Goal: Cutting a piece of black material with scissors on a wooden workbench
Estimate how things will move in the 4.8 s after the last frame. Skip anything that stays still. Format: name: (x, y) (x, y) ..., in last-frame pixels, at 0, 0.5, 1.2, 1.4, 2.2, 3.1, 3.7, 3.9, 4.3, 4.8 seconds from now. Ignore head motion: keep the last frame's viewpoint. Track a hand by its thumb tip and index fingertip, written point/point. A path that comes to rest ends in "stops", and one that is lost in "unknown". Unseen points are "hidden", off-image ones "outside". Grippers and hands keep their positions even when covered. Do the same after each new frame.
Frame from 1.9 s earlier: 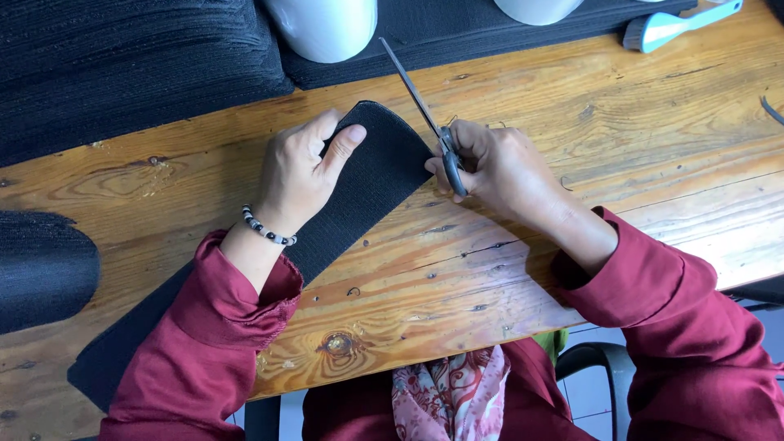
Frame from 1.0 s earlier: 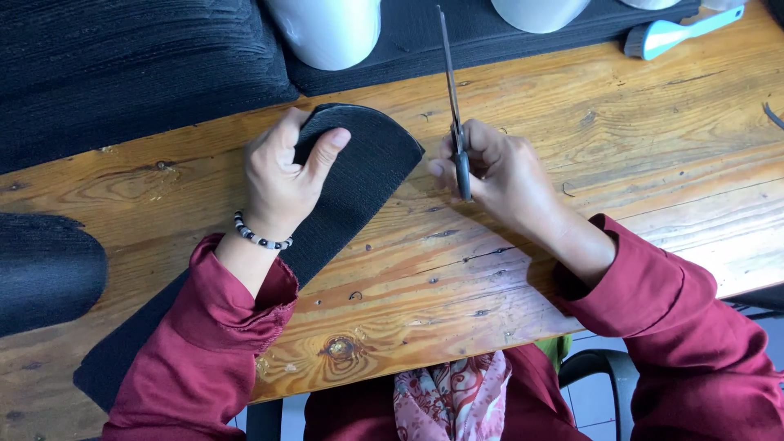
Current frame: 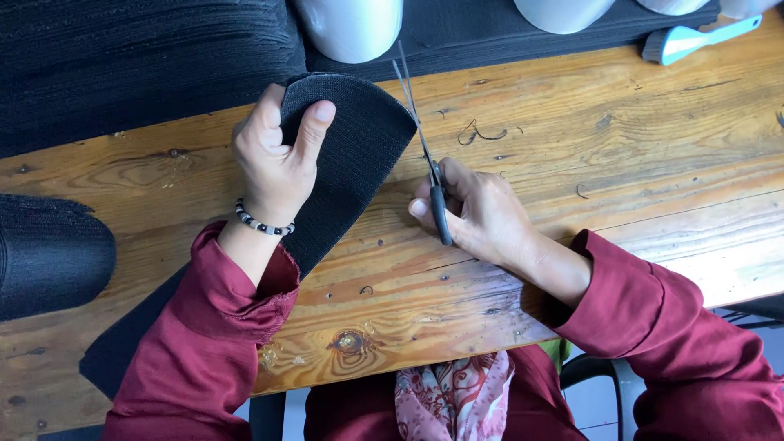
black-handled scissors: (426, 153) (428, 154) (430, 154) (431, 155) (435, 156) (462, 135) (438, 155) (436, 156) (474, 130) (529, 118)
layered black fabric strips with cut-out logo: (267, 239) (270, 241) (269, 241) (269, 242) (271, 244) (272, 245) (269, 239) (269, 241) (272, 249) (271, 274)
left hand: (324, 100)/(309, 110) (327, 103)/(314, 114) (328, 108)/(314, 109) (328, 108)/(316, 108) (332, 111)/(317, 109) (335, 115)/(320, 106) (325, 106)/(310, 110) (325, 108)/(314, 108) (358, 121)/(335, 119) (393, 153)/(369, 147)
right hand: (419, 208)/(428, 197) (423, 206)/(433, 201) (419, 206)/(449, 205) (421, 206)/(453, 205) (424, 206)/(462, 205) (438, 184)/(442, 183) (429, 210)/(434, 203) (429, 211)/(434, 204) (436, 177)/(439, 180) (535, 151)/(546, 143)

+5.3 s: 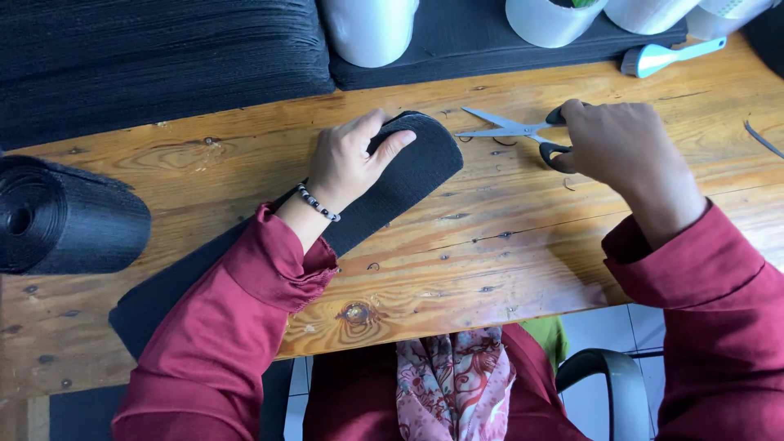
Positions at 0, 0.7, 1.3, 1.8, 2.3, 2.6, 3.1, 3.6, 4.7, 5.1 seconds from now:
black-handled scissors: (524, 130) (530, 112) (535, 93) stops
layered black fabric strips with cut-out logo: (292, 239) (314, 237) (340, 196) (364, 155) (327, 118) (378, 127) (396, 154) (386, 144) (403, 140) (412, 146)
left hand: (410, 136)/(391, 122) (448, 144)/(424, 134) (449, 67)/(422, 62) outside/(280, 25) outside (121, 89)/(128, 40) (242, 185)/(220, 179) (226, 172)/(203, 186) (227, 173)/(211, 185) (219, 168)/(206, 151)
right hand: (557, 153)/(577, 122) (478, 150)/(472, 138) (375, 175)/(388, 136) (371, 189)/(376, 163) (408, 194)/(415, 165) (510, 148)/(521, 124) (507, 150)/(515, 141) (556, 120)/(579, 102) (599, 111)/(608, 109) (608, 112)/(612, 104)

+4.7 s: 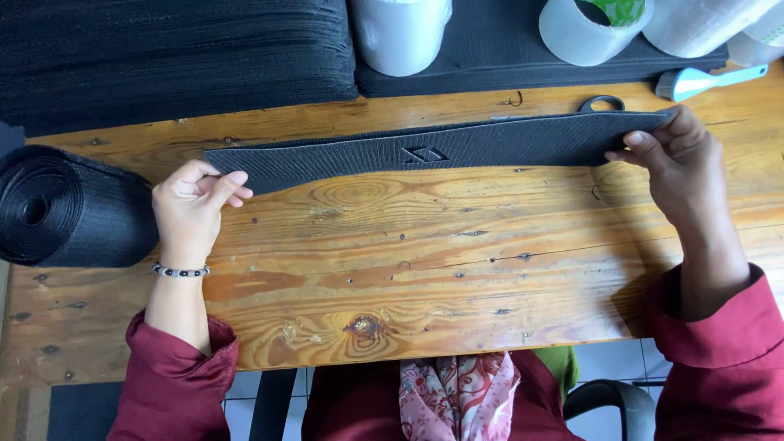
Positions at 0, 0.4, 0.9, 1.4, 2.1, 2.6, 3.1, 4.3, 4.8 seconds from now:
layered black fabric strips with cut-out logo: (424, 152) (434, 159) (439, 153) (437, 143) (423, 148) (406, 157) (407, 173) (466, 151) (472, 151)
left hand: (244, 174)/(227, 185) (236, 169)/(225, 152) (232, 147)/(225, 141) (230, 146)/(221, 151) (214, 139)/(207, 148) (207, 139)/(198, 145) (220, 155)/(216, 157) (287, 134)/(286, 132) (291, 177)/(298, 136)
right hand: (630, 134)/(640, 133) (640, 136)/(645, 128) (651, 129)/(656, 126) (647, 130)/(661, 128) (632, 139)/(656, 146) (600, 151)/(628, 165) (591, 159)/(598, 163) (650, 130)/(656, 132) (658, 127)/(665, 128)

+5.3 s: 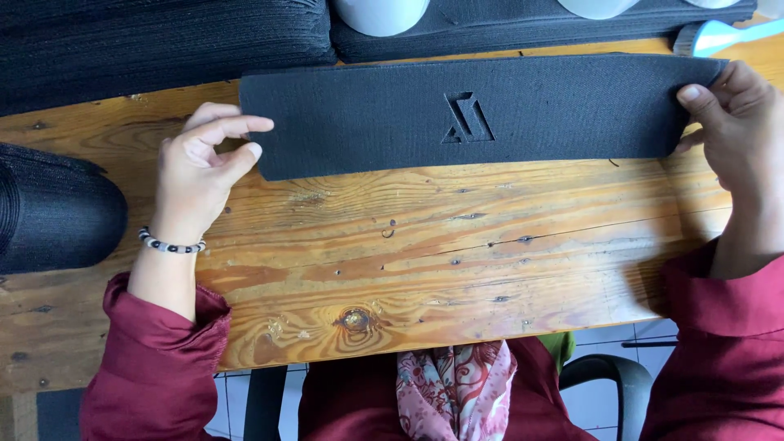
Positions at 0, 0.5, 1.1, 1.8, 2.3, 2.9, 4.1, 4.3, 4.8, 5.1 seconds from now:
layered black fabric strips with cut-out logo: (468, 116) (466, 117) (466, 118) (467, 117) (464, 119) (417, 138) (385, 181) (364, 209) (320, 251) (308, 236)
left hand: (254, 147)/(268, 125) (255, 141)/(231, 106) (253, 136)/(227, 115) (232, 123)/(222, 127) (229, 120)/(218, 126) (199, 119)/(190, 123) (359, 210)/(330, 122) (493, 177)/(484, 116) (464, 165)/(434, 178) (431, 149)/(402, 157)
right hand: (684, 90)/(692, 87) (687, 89)/(698, 84) (689, 91)/(702, 91) (696, 90)/(708, 85) (694, 92)/(708, 88) (631, 119)/(652, 132) (586, 142)/(625, 158) (554, 158)/(598, 168) (475, 178)/(500, 181) (455, 191)/(460, 188)

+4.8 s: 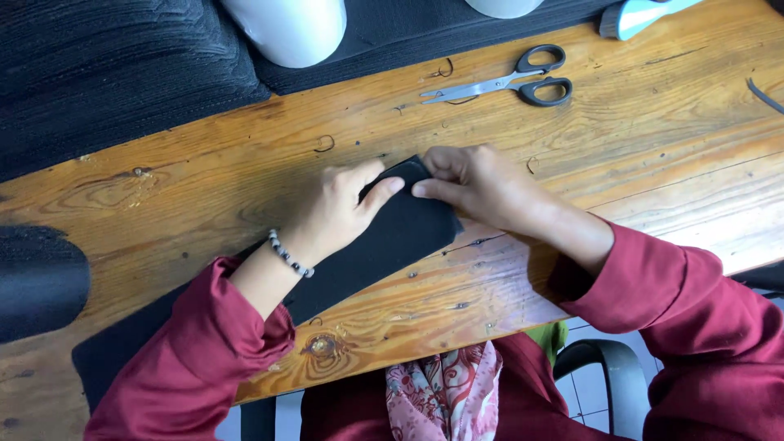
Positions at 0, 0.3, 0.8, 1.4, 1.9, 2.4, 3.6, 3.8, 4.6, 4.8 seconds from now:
black-handled scissors: (500, 83) (500, 83) (500, 83) (500, 83) (500, 83) (500, 83) (493, 89) (482, 92) (475, 146) (502, 105)
layered black fabric strips with cut-out logo: (270, 284) (255, 272) (253, 271) (255, 265) (252, 265) (251, 262) (248, 262) (245, 262) (237, 263) (236, 263)
left hand: (398, 180)/(375, 195) (365, 168)/(341, 180) (372, 181)/(344, 172) (357, 174)/(328, 169) (347, 162)/(334, 162) (344, 157)/(331, 161) (355, 172)/(302, 168) (355, 171)/(303, 165) (344, 166)/(288, 161) (343, 166)/(291, 156)
right hand: (418, 189)/(442, 188) (399, 205)/(405, 201) (405, 197)/(403, 195) (423, 165)/(418, 190) (413, 192)/(422, 210) (410, 186)/(421, 207) (534, 109)/(539, 85) (522, 118)/(525, 96) (511, 191)/(501, 149) (545, 140)/(552, 88)

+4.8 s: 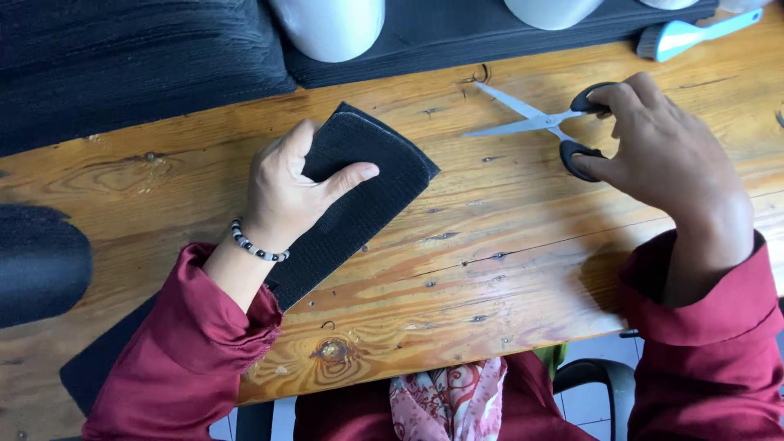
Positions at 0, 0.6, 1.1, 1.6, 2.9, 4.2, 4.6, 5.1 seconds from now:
black-handled scissors: (544, 121) (464, 193) (447, 200) (446, 198) (457, 200) stops
left hand: (372, 169)/(320, 155) (366, 164)/(313, 155) (355, 164)/(326, 151) (355, 162)/(325, 152) (352, 150)/(329, 158) (350, 148)/(323, 157) (348, 147)/(323, 156) (353, 151)/(324, 158)
right hand: (576, 159)/(589, 108) (476, 246)/(480, 226) (455, 241)/(460, 234) (450, 233)/(454, 229) (464, 238)/(477, 231) (471, 242)/(488, 229) (470, 242)/(489, 228) (464, 241)/(482, 224)

